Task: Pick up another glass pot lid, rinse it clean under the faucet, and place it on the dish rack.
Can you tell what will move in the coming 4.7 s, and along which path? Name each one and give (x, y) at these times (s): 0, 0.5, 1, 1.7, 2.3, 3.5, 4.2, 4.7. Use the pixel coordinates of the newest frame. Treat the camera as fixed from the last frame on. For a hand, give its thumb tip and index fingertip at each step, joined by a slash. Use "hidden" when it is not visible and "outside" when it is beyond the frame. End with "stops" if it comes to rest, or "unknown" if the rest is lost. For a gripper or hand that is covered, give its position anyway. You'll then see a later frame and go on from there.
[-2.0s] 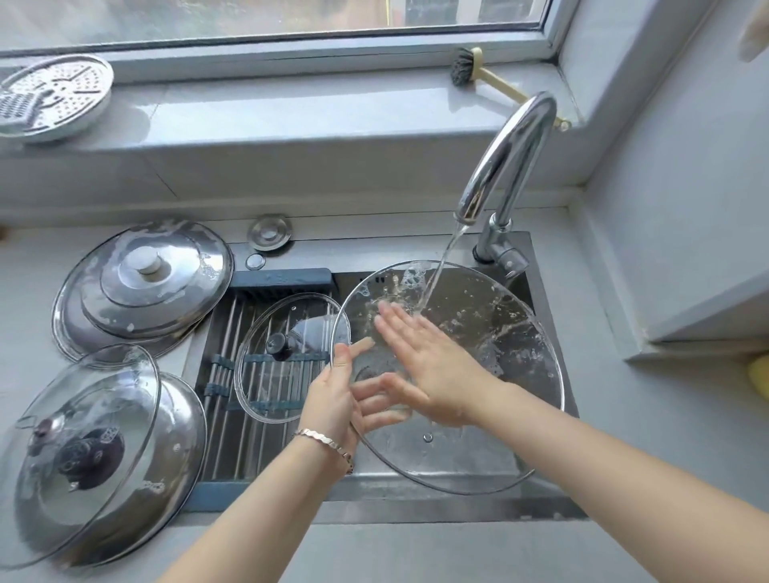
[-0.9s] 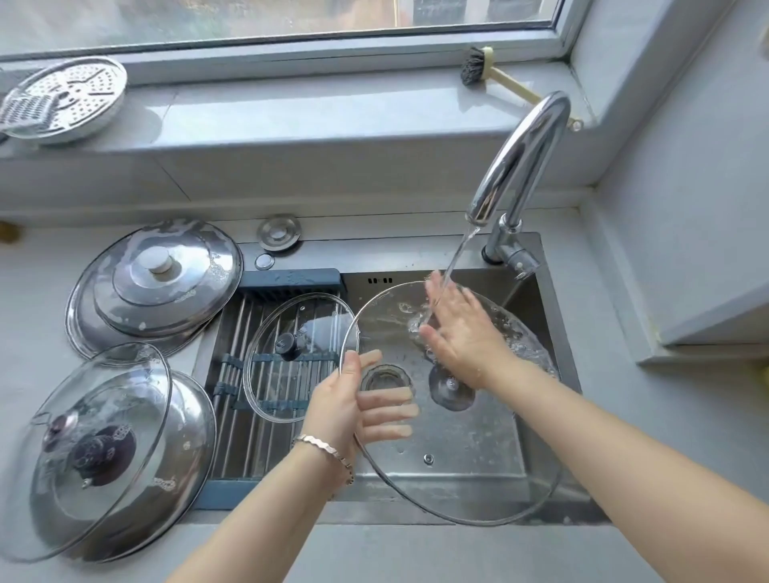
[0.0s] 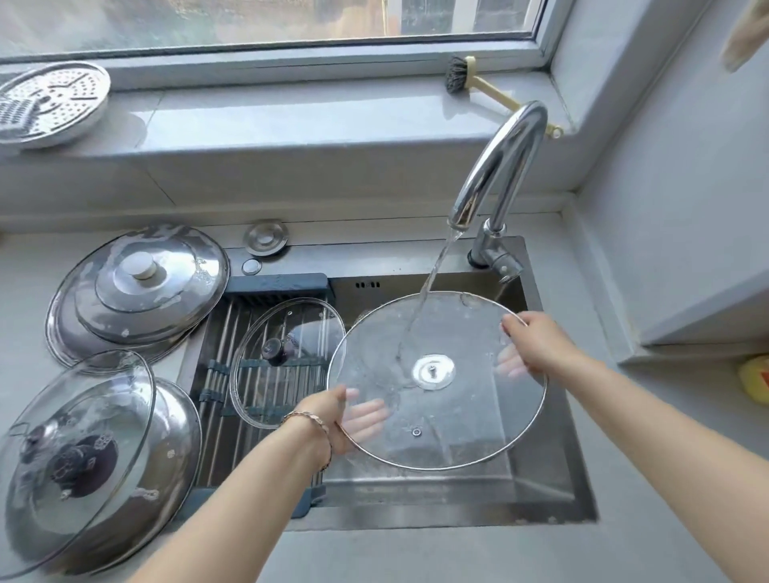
glass lid with round steel knob: (435, 377) (434, 325) (401, 357) (460, 374) (336, 342) (422, 335) (391, 360) (421, 353)
left hand: (346, 388)/(365, 395) (345, 333)/(357, 332) (346, 346)/(356, 348) (346, 360)/(376, 371) (233, 292)/(266, 304) (431, 272)/(422, 287) (394, 291)/(381, 319) (303, 408)/(311, 407)
right hand: (504, 319)/(499, 333) (522, 275)/(510, 284) (368, 440)/(366, 362) (529, 335)/(523, 327) (418, 313)/(404, 327) (492, 296)/(496, 291) (411, 352)/(412, 347) (431, 347)/(427, 353)

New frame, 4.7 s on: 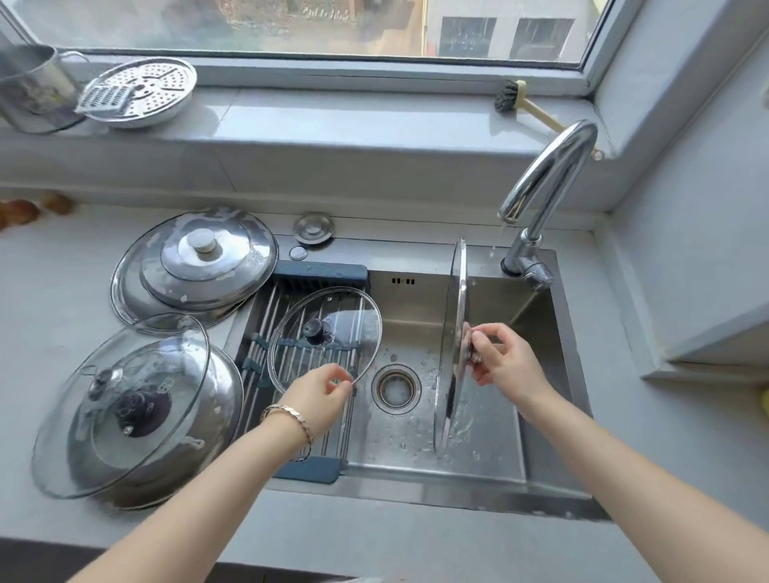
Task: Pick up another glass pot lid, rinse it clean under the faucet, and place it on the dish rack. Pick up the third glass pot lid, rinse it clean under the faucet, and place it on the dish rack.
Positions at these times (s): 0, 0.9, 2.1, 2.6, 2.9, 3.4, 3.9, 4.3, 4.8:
glass lid with round steel knob: (454, 345) (353, 356) (322, 370) stops
large glass lid with ring handle: (120, 404) (120, 404) (124, 403) (93, 399) (240, 375) (452, 355) (459, 345) (448, 332) (449, 324)
left hand: (349, 376)/(354, 378) (229, 380)/(242, 380) (73, 388)/(96, 374) (96, 366)/(102, 380) (224, 336)/(219, 356) (403, 290)/(374, 269) (370, 287)/(408, 310) (368, 278)/(406, 306) (363, 272)/(403, 298)
right hand: (471, 334)/(466, 339) (299, 346)/(315, 330) (264, 373)/(271, 370) (244, 340)/(251, 356) (352, 312)/(353, 338) (552, 304)/(530, 319) (541, 294)/(520, 315) (521, 272)/(515, 288) (531, 283)/(525, 298)

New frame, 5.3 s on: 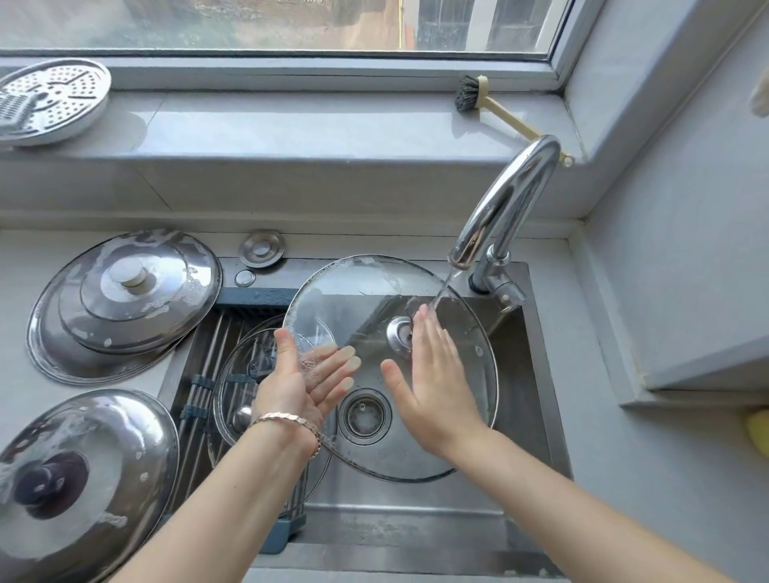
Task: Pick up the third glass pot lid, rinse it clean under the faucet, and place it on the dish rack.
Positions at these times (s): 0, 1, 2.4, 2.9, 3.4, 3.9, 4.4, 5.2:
large glass lid with ring handle: (390, 365) (397, 413) (414, 369) (420, 387) (410, 380) (366, 344) (364, 354) (394, 391)
left hand: (285, 322)/(340, 346) (297, 347)/(343, 383) (366, 298)/(400, 334) (364, 306)/(397, 345) (339, 298)/(372, 335) (276, 307)/(326, 332) (269, 319)/(319, 344) (311, 328)/(339, 361)
right hand: (377, 363)/(414, 306) (388, 330)/(395, 284) (378, 360)/(382, 307) (383, 315)/(388, 268) (349, 350)/(343, 294) (382, 375)/(421, 325) (393, 360)/(433, 330) (319, 442)/(319, 367)

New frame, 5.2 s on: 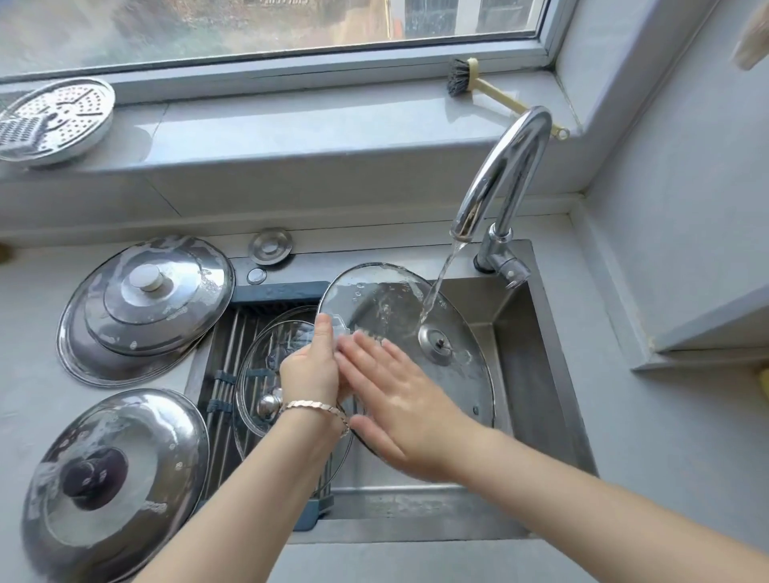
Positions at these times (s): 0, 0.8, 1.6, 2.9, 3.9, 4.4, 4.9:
large glass lid with ring handle: (408, 364) (494, 365) (442, 365) (438, 390) (433, 318) (389, 305) (395, 346)
left hand: (325, 311)/(354, 340) (377, 370)/(377, 395) (344, 339)/(383, 342) (355, 348)/(384, 356) (334, 312)/(373, 311) (298, 311)/(336, 308) (301, 332)/(342, 338)
right hand: (342, 413)/(336, 346) (535, 308)/(526, 298) (381, 389)/(381, 327) (439, 339)/(482, 310) (389, 399)/(361, 355) (431, 383)/(432, 320) (475, 341)/(477, 313)

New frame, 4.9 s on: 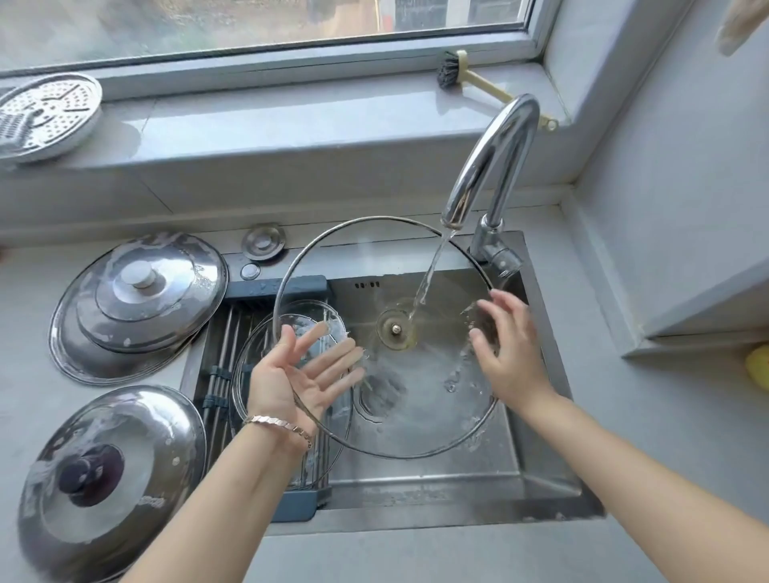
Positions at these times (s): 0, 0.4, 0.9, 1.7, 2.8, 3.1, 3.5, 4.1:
large glass lid with ring handle: (389, 335) (427, 378) (468, 328) (417, 388) (405, 358) (358, 326) (390, 316) (436, 360)
left hand: (295, 323)/(336, 328) (331, 361)/(366, 371) (382, 353)/(398, 368) (341, 362)/(345, 328) (291, 308)/(325, 319) (254, 283)/(290, 303) (281, 344)/(306, 356) (406, 264)/(414, 291)
right hand: (468, 329)/(470, 302) (499, 327)/(493, 341) (518, 244)/(512, 251) (433, 363)/(444, 349) (486, 331)/(480, 332) (443, 306)/(436, 316) (457, 230)/(469, 258) (480, 376)/(474, 401)

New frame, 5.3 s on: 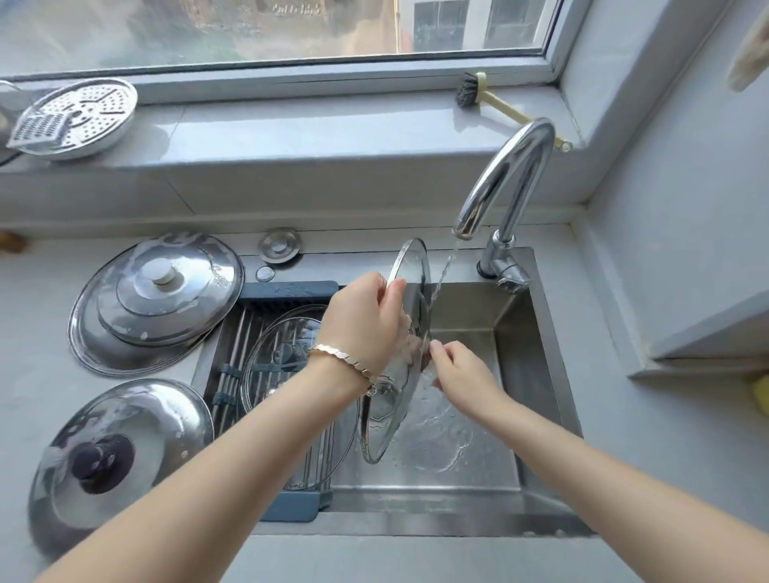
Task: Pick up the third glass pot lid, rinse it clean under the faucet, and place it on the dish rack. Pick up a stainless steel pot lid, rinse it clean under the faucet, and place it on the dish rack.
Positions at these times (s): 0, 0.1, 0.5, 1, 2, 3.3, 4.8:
large glass lid with ring handle: (399, 351) (399, 356) (403, 346) (413, 338) (342, 372) (291, 393) (291, 393)
stainless steel lid with dark knob: (118, 468) (118, 468) (118, 468) (118, 468) (118, 468) (142, 467) (415, 343)
left hand: (397, 274)/(390, 310) (390, 275)/(387, 311) (377, 251)/(389, 293) (312, 393)/(314, 398) (200, 422)/(207, 421) (132, 429)/(112, 431) (380, 313)/(376, 316)
right hand: (432, 339)/(429, 365) (432, 335)/(422, 370) (432, 317)/(426, 361) (445, 315)/(440, 356) (279, 390)/(320, 375) (256, 389)/(271, 394) (491, 274)/(490, 297)

